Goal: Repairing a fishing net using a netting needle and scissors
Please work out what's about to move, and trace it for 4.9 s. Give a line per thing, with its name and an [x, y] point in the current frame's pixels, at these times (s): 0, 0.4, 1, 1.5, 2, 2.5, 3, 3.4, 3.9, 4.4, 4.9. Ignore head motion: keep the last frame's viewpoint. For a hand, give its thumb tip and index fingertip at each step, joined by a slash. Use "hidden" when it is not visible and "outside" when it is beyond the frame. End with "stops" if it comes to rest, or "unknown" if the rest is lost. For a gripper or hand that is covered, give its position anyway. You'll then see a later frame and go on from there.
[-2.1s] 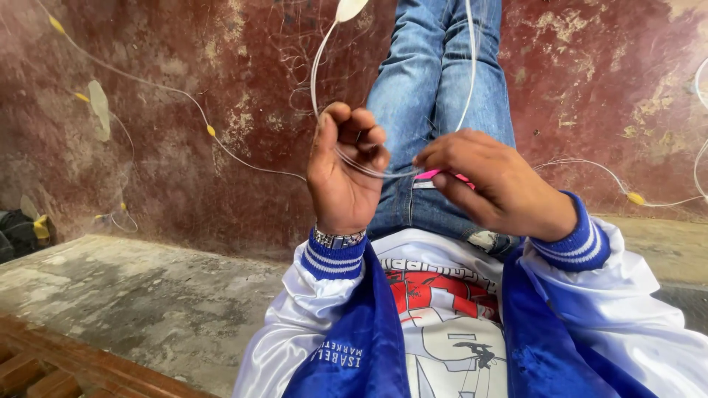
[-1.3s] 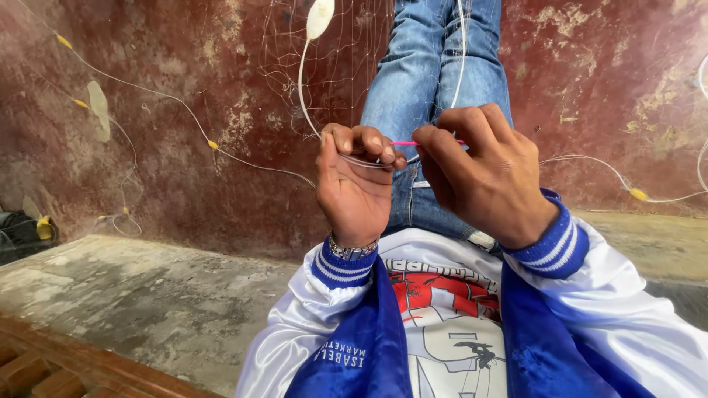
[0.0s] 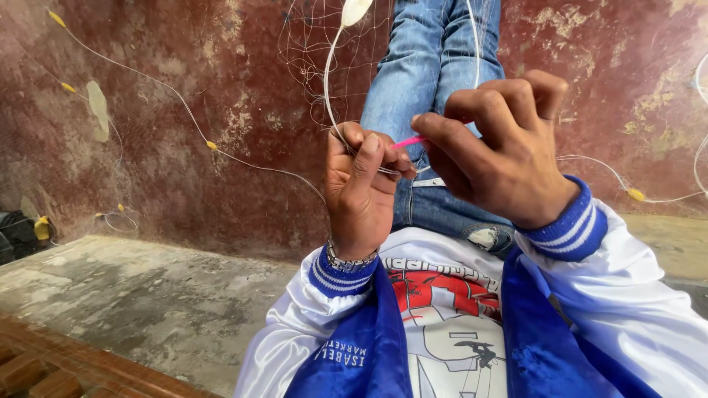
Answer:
pink netting needle: [409, 142] [461, 200] [646, 246] [439, 197] [408, 150] [410, 182] [427, 289] [575, 224] [625, 262] [400, 163] [378, 169]
fishing net with white float line: [337, 61] [345, 63] [328, 64] [331, 66] [330, 65] [357, 68] [324, 72] [315, 67] [323, 65] [340, 68] [309, 70]
left hand: [373, 140]/[361, 145] [390, 149]/[372, 139] [401, 151]/[366, 142] [371, 142]/[367, 139] [367, 146]/[365, 149] [389, 153]/[382, 144] [372, 146]/[351, 132] [391, 151]/[353, 131] [393, 143]/[361, 127] [388, 162]/[397, 154] [324, 145]/[336, 145]
right hand: [424, 128]/[420, 121] [458, 203]/[438, 202] [624, 254]/[594, 241] [449, 204]/[422, 211] [426, 151]/[413, 138] [387, 195]/[377, 197] [439, 292]/[399, 275] [562, 238]/[522, 218] [598, 261]/[573, 239] [414, 181]/[395, 152] [427, 187]/[440, 176]

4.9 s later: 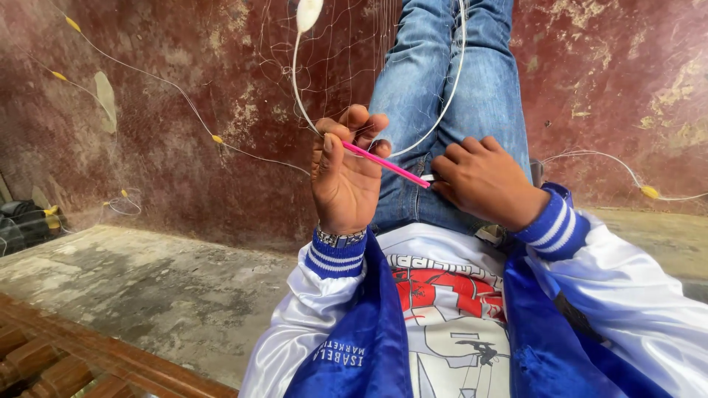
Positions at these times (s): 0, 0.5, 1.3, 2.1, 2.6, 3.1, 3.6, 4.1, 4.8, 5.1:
pink netting needle: [384, 164] [390, 167] [397, 169] [395, 172] [396, 176] [376, 164] [309, 165] [291, 214] [322, 237] [341, 257]
pink-handled scissors: [434, 177] [454, 143] [425, 152] [440, 150] [446, 148] [463, 152] [416, 178] [431, 206] [462, 269] [462, 269]
fishing net with white float line: [315, 61] [315, 60] [328, 58] [318, 58] [328, 57] [309, 69] [262, 84] [243, 142] [263, 129] [235, 141]
left hand: [330, 139]/[342, 139] [337, 148]/[347, 145] [367, 160]/[378, 158] [346, 139]/[359, 149] [350, 138]/[364, 144] [327, 131]/[341, 137] [254, 151]/[268, 144] [238, 195]/[249, 175] [278, 219]/[290, 190] [213, 235]/[218, 202]
right hand: [434, 183]/[447, 172] [468, 153]/[460, 139] [431, 162]/[422, 150] [433, 153]/[430, 145] [423, 150]/[435, 136] [442, 151]/[443, 137] [420, 192]/[420, 181] [402, 212]/[396, 203] [351, 273]/[351, 262] [372, 272]/[346, 254]

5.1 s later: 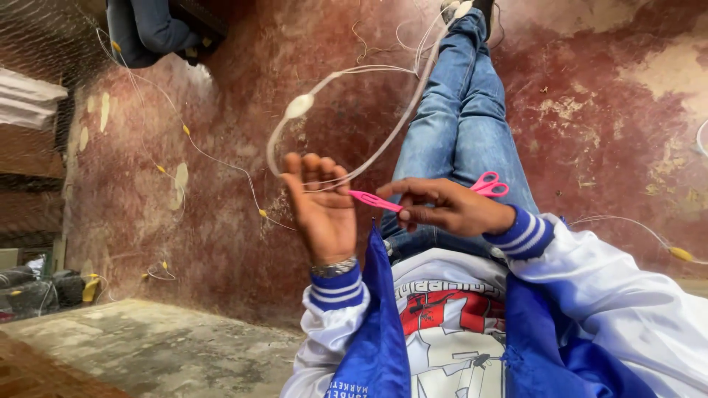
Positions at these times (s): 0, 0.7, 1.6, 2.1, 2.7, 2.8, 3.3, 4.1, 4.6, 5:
pink netting needle: [378, 201] [449, 100] [447, 129] [472, 141] [465, 193] [461, 202] [443, 201] [435, 202] [436, 202] [424, 207]
pink-handled scissors: [482, 188] [482, 188] [475, 160] [472, 149] [479, 198] [475, 205] [473, 208] [469, 214] [488, 215] [471, 234]
fishing net with white float line: [315, 108] [281, 121] [279, 129] [264, 129] [258, 145] [260, 147] [262, 139] [269, 138] stops
left hand: [284, 180]/[293, 155] [233, 215]/[236, 186] [221, 219]/[225, 194] [205, 222]/[205, 199] [204, 229]/[208, 204] [205, 228]/[208, 203] [211, 228]/[215, 203] [216, 223]/[219, 200] [219, 219]/[224, 197] [221, 219]/[226, 198]
right hand: [403, 215]/[382, 200] [440, 106]/[433, 107] [458, 133]/[459, 125] [478, 152]/[478, 139] [470, 208]/[463, 206] [466, 215]/[462, 214] [448, 218]/[454, 206] [443, 224]/[446, 216] [445, 211]/[445, 204] [439, 217]/[436, 207]

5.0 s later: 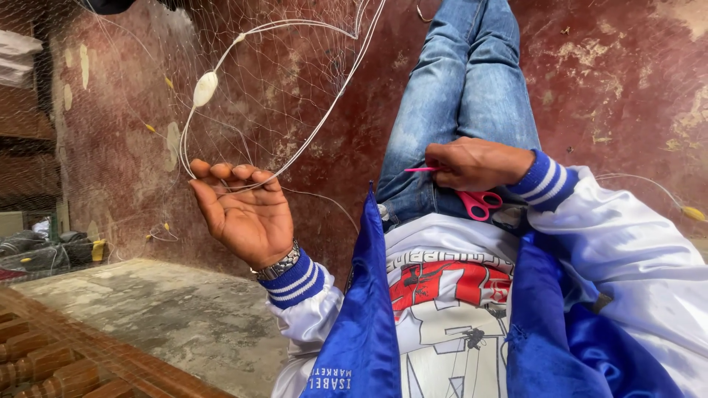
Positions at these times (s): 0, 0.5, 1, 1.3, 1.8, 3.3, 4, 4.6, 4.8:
pink netting needle: [424, 169] [450, 165] [457, 174] [434, 193] [429, 199] hidden [566, 92] [520, 92] [514, 93]
pink-handled scissors: [473, 201] [487, 184] [470, 198] [441, 210] [440, 206] stops
fishing net with white float line: [246, 91] [244, 93] [243, 93] [243, 92] [244, 91] [241, 103] [351, 93] [312, 93] [313, 92]
left hand: [197, 190]/[199, 166] [193, 192]/[194, 168] [192, 194]/[192, 168] [194, 192]/[196, 167] [194, 190]/[196, 166] [147, 200]/[147, 181] [245, 138]/[249, 128] [179, 142]/[183, 134] [167, 142]/[172, 133]
right hand: [440, 180]/[437, 169] [472, 189]/[463, 173] [481, 202]/[471, 185] [460, 230]/[443, 199] [448, 234]/[437, 194] unknown

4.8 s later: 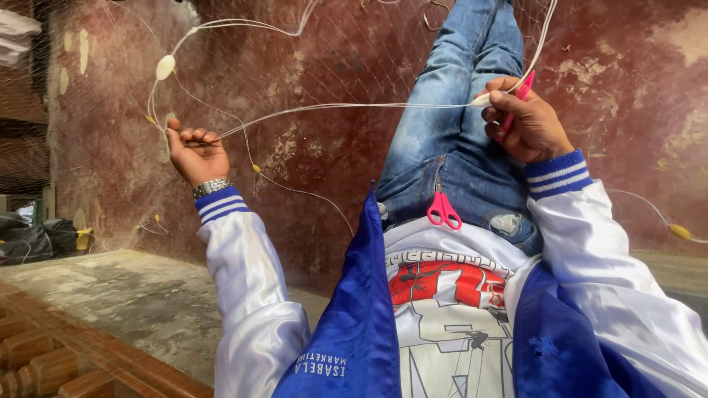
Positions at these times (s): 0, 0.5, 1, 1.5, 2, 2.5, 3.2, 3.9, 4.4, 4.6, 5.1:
pink netting needle: [518, 99] [497, 98] [482, 98] [472, 101] [472, 103] [472, 102] [573, 75] [572, 88] [572, 87] [570, 86] [586, 66]
fishing net with white float line: [321, 86] [383, 69] [370, 88] [342, 88] [340, 88] [413, 96] [367, 93] [351, 91] [351, 91] [351, 92] [359, 79]
left hand: [168, 127]/[174, 119] [202, 102]/[224, 94] [286, 95]/[299, 89] [224, 116]/[233, 106] [223, 116]/[232, 105] [381, 106]/[402, 84] [168, 136]/[180, 125] [121, 132]/[131, 126] [122, 129]/[130, 124] [120, 129]/[129, 126] [132, 118]/[141, 115]
right hand: [490, 96]/[495, 90] [461, 107]/[476, 101] [441, 109]/[456, 100] [432, 111]/[448, 103] [433, 108]/[447, 106] [427, 112]/[437, 112] [567, 39]/[581, 48] [573, 55]/[571, 73] [573, 53]/[571, 74] [570, 54]/[571, 70] [567, 54]/[543, 42]

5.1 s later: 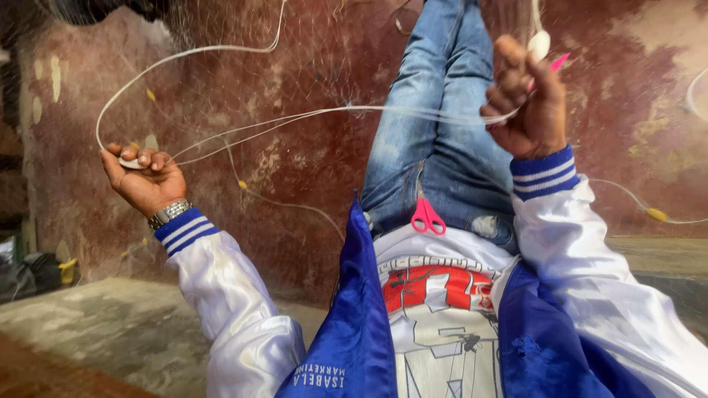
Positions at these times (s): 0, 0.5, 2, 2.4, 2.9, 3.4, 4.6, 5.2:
pink netting needle: [549, 70] [509, 88] [647, 44] [633, 48] [472, 128] [431, 168] [502, 70] [579, 58]
pink-handled scissors: [425, 211] [425, 211] [425, 211] [425, 211] [456, 145] [450, 181] [402, 149] [402, 149]
fishing net with white float line: [332, 94] [490, 34] outside outside outside outside outside outside
left hand: [104, 148]/[114, 144] [240, 48]/[277, 57] outside outside outside outside outside outside
right hand: [530, 59]/[506, 48] [482, 104]/[467, 105] [609, 62]/[594, 66] [595, 65]/[577, 69] [461, 124]/[456, 117] [427, 172]/[424, 154] [464, 62]/[461, 65] [530, 47]/[529, 68]

